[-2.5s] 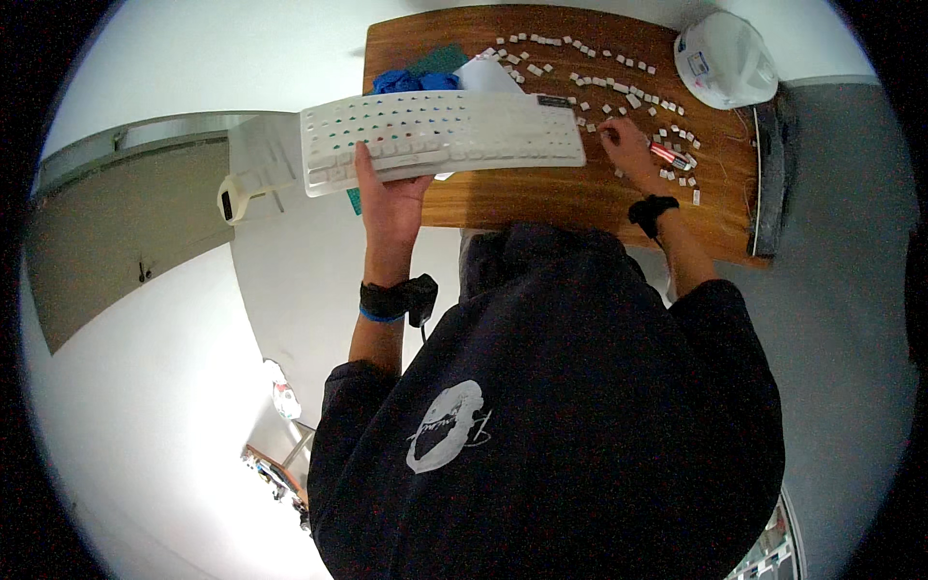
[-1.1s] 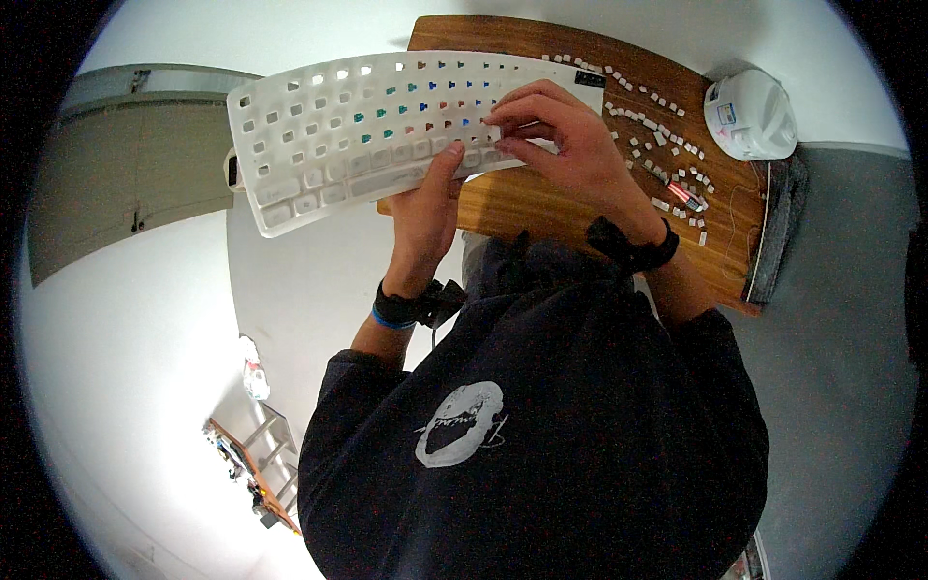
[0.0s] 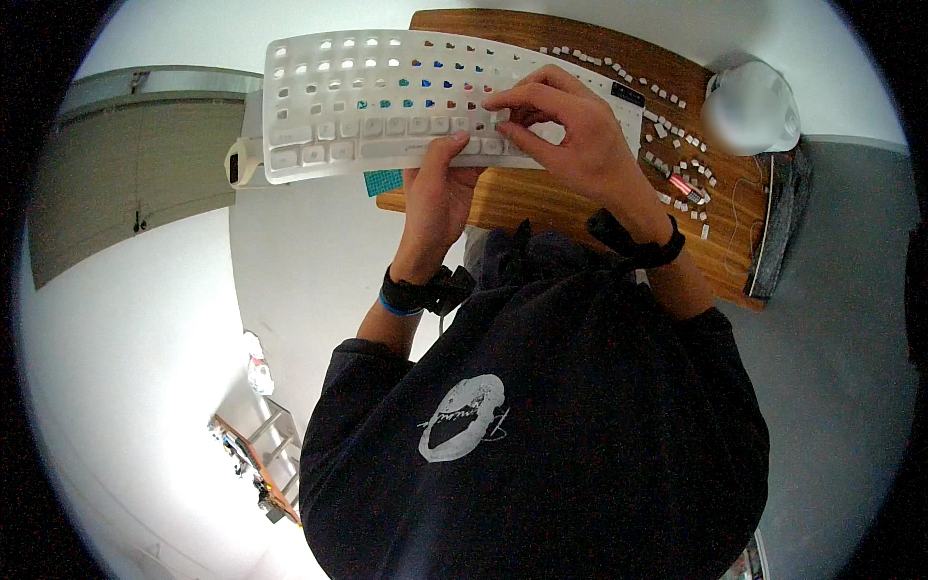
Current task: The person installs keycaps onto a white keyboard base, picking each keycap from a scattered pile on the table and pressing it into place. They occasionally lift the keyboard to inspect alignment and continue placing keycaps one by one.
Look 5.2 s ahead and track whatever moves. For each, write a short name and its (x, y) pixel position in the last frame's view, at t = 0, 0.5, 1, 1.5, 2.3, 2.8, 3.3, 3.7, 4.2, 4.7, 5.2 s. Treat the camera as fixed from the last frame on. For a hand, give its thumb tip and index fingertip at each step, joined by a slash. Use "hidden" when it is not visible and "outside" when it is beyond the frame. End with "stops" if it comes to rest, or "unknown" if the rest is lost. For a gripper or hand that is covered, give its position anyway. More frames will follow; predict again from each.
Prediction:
white keyboard base: (467, 101) (469, 103) (458, 102) (455, 113) (463, 117) (448, 111) (443, 112) (444, 111) (454, 107) (473, 112) (455, 110)
small white keycap: (500, 115) (495, 117) (493, 124) (478, 132) (483, 139) (487, 136) stops
left hand: (458, 135)/(461, 106) (458, 137)/(468, 111) (476, 148)/(466, 114) (474, 139)/(457, 117) (467, 151)/(448, 119) (471, 153)/(457, 124) (481, 156)/(456, 121) (484, 147)/(476, 129) (467, 136)/(456, 112) (484, 145)/(475, 119) (488, 145)/(478, 118)
right hand: (513, 129)/(492, 101) (508, 131)/(492, 102) (510, 139)/(502, 112) (490, 143)/(487, 126) (498, 149)/(492, 127) (504, 144)/(496, 120) (499, 141)/(497, 125) (507, 143)/(500, 124) (499, 147)/(491, 126) (509, 143)/(502, 129) (514, 143)/(496, 114)

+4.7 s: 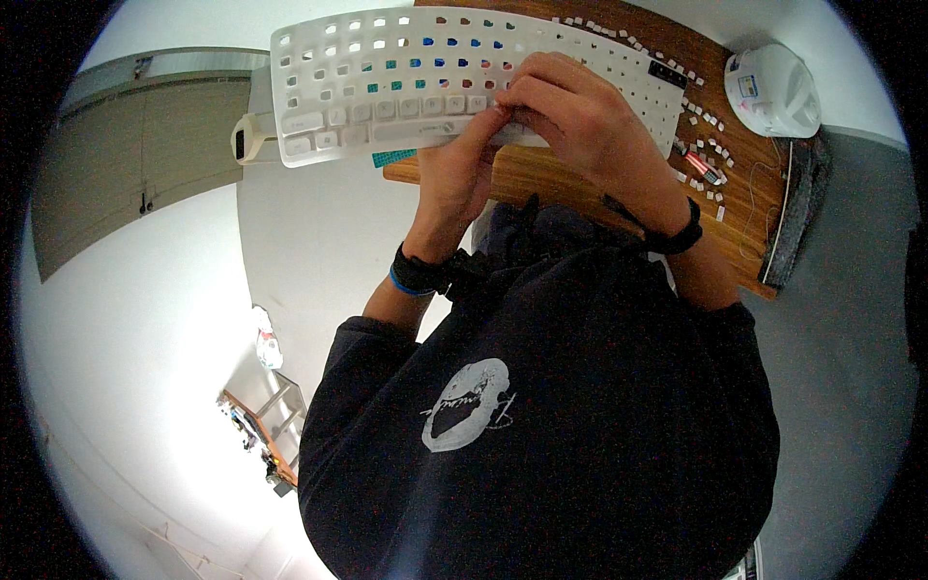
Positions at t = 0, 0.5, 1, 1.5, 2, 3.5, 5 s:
white keyboard base: (486, 83) (467, 80) (462, 83) (470, 86) (465, 90) (453, 96) (483, 135)
left hand: (498, 118)/(488, 90) (502, 118)/(492, 89) (513, 125)/(503, 101) (511, 124)/(500, 97) (500, 120)/(495, 97) (495, 124)/(484, 100) (473, 145)/(471, 131)
right hand: (525, 117)/(518, 101) (530, 117)/(512, 85) (533, 111)/(524, 87) (532, 119)/(521, 102) (524, 121)/(515, 105) (509, 118)/(504, 105) (645, 170)/(645, 155)

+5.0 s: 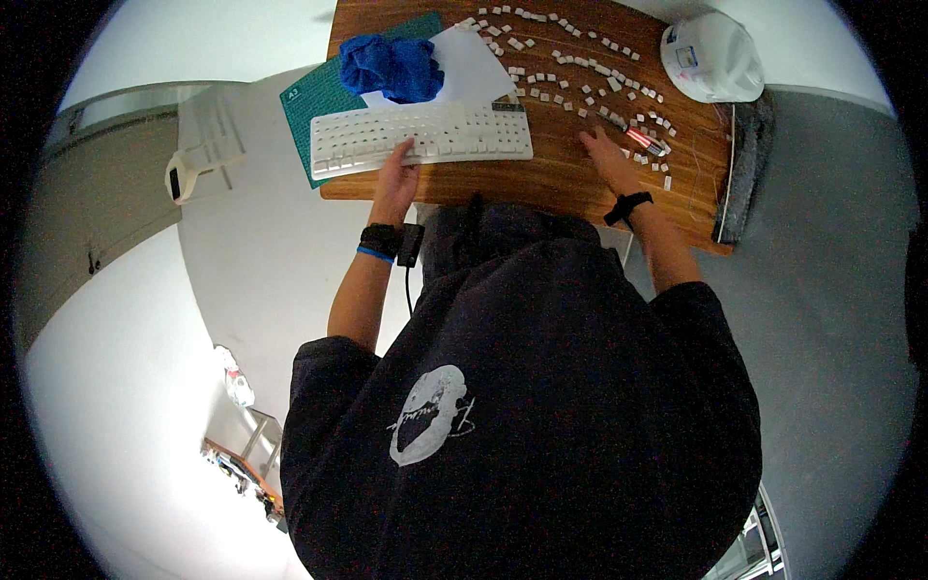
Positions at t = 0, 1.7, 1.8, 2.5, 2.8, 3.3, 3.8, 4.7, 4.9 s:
white keyboard base: (420, 138) (432, 139) (432, 139) (432, 139) (432, 139) (428, 146) (372, 133) (378, 101) (376, 103)
small white keycap: hidden (410, 81) (406, 83) (494, 105) (487, 115) (477, 131) (442, 126) (422, 115) (416, 118)
left hand: (412, 149)/(408, 135) (378, 99)/(367, 89) (379, 95)/(368, 87) (392, 142)/(375, 146) (393, 162)/(393, 166) (411, 166)/(410, 157) (390, 156)/(369, 142) (389, 128)/(360, 110) (388, 126)/(371, 111)
right hand: (588, 150)/(587, 135) (404, 94)/(411, 85) (403, 98)/(409, 89) (489, 114)/(488, 97) (476, 140)/(463, 111) (481, 147)/(474, 123) (450, 134)/(440, 122) (438, 124)/(427, 104) (434, 125)/(423, 107)

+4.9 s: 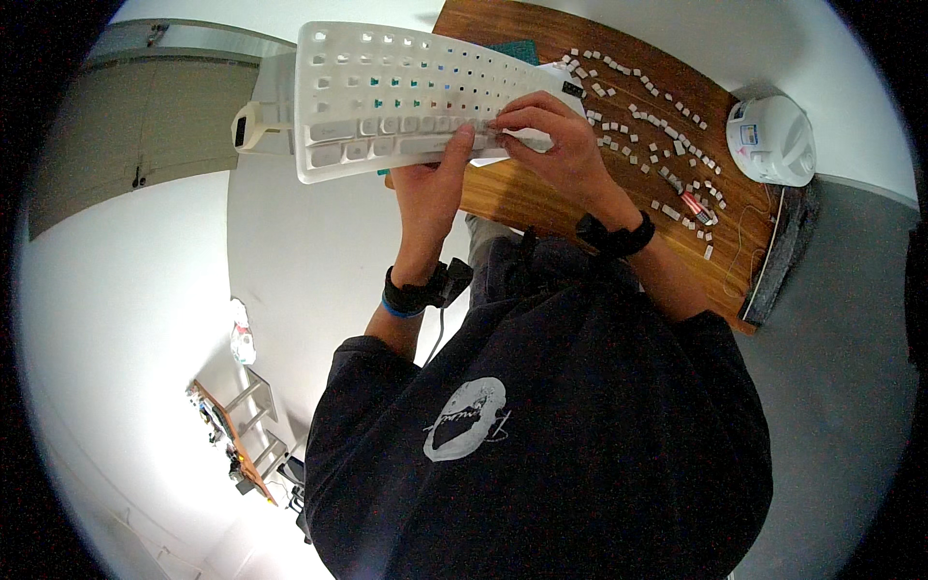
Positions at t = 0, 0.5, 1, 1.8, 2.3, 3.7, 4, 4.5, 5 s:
white keyboard base: (461, 104) (463, 95) (467, 83) (452, 85) (452, 90) (473, 123) (471, 125) (473, 166) (478, 168)
blue cloth: (472, 76) (472, 76) (472, 76) (472, 76) (472, 76) (472, 76) (472, 76) (472, 76) (453, 73)
small white keycap: hidden hidden hidden hidden hidden hidden (644, 171) (540, 129) (506, 106)
left hand: (465, 129)/(452, 112) (463, 124)/(456, 103) (465, 113)/(466, 96) (497, 133)/(484, 111) (501, 134)/(488, 113) (487, 144)/(456, 113) (478, 142)/(452, 116) (461, 166)/(459, 159) (465, 126)/(455, 118)
right hand: (506, 141)/(500, 122) (501, 141)/(501, 115) (508, 133)/(508, 109) (508, 138)/(505, 121) (514, 135)/(507, 114) (655, 207)/(658, 188) (641, 185)/(645, 181) (539, 132)/(540, 127) (499, 112)/(503, 106)

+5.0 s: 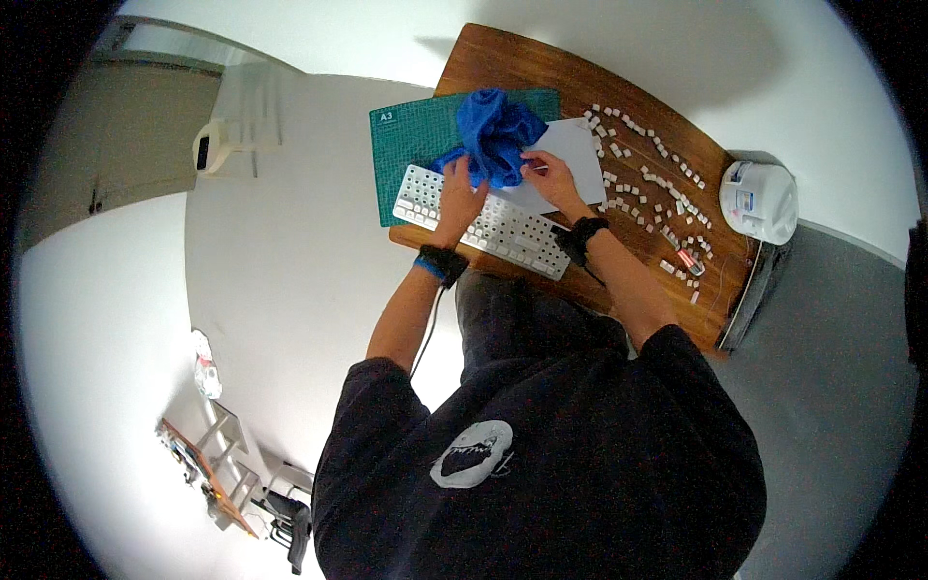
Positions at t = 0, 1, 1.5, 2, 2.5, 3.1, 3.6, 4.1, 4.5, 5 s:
white keyboard base: (484, 223) (484, 223) (480, 223) (467, 218) (519, 243) (547, 254) (559, 251) (552, 254) (550, 250) (553, 239)
small white keycap: (525, 162) (536, 217) (524, 220) (547, 237) (603, 297) (619, 307) (633, 301) (635, 298) (628, 290) (641, 293)
left hand: (481, 181)/(469, 171) (446, 209)/(438, 205) (463, 234)/(465, 226) (495, 249)/(477, 220) (574, 296)/(559, 259) (593, 308)/(577, 264) (611, 309)/(596, 270) (622, 312)/(609, 276) (622, 302)/(611, 271) (626, 295)/(617, 270)
right hand: (518, 169)/(521, 162) (534, 219)/(537, 213) (524, 225)/(523, 216) (552, 248)/(550, 229) (605, 307)/(609, 290) (624, 313)/(629, 295) (640, 307)/(644, 286) (641, 305)/(647, 287) (633, 298)/(643, 284) (647, 297)/(659, 286)

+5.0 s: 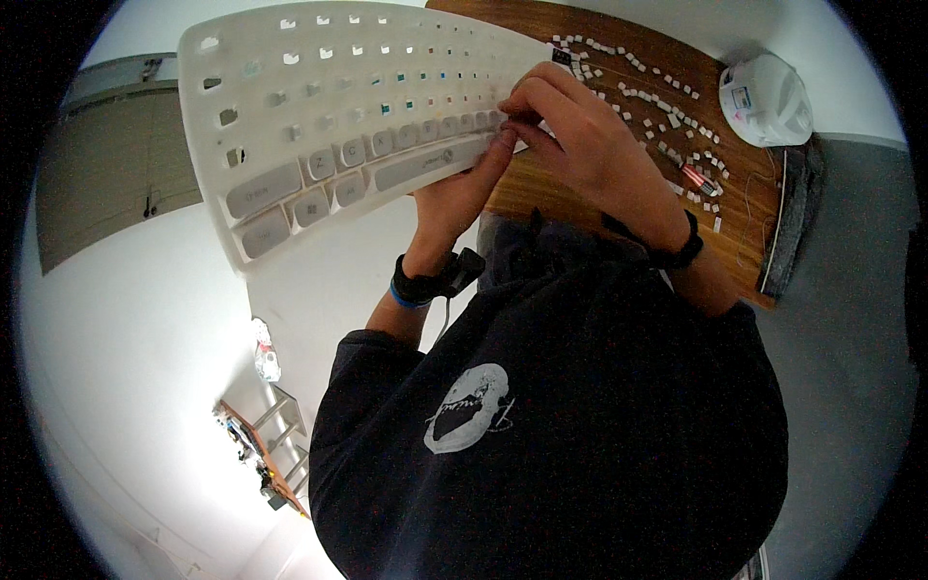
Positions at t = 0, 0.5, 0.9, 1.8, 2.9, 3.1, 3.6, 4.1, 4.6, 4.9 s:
white keyboard base: (416, 100) (430, 91) (448, 69) (480, 73) (439, 120) (446, 150) (458, 158) (442, 155) stops
blue cloth: (461, 81) (461, 81) (461, 81) (461, 81) (461, 81) (461, 81) (461, 81) (455, 83) (418, 58) (409, 58)
small white keycap: (502, 117) (506, 115) (521, 100) hidden hidden hidden hidden hidden hidden hidden
wide white keycap: hidden hidden hidden hidden hidden hidden (535, 116) (495, 84) (464, 36) (449, 54)
left hand: (507, 135)/(495, 116) (506, 130)/(492, 106) (496, 113)/(474, 85) (509, 121)/(479, 90) (440, 143)/(437, 128) (441, 160)/(442, 157) (449, 172)/(455, 177) (478, 99)/(470, 74) (460, 64)/(456, 38) (444, 70)/(445, 44)
right hand: (519, 126)/(516, 104) (521, 119)/(514, 104) (544, 116)/(529, 84) (532, 113)/(533, 96) (641, 168)/(643, 162) (616, 153)/(619, 149) (530, 125)/(529, 111) (492, 88)/(498, 78) (463, 43)/(472, 35) (452, 59)/(455, 51)

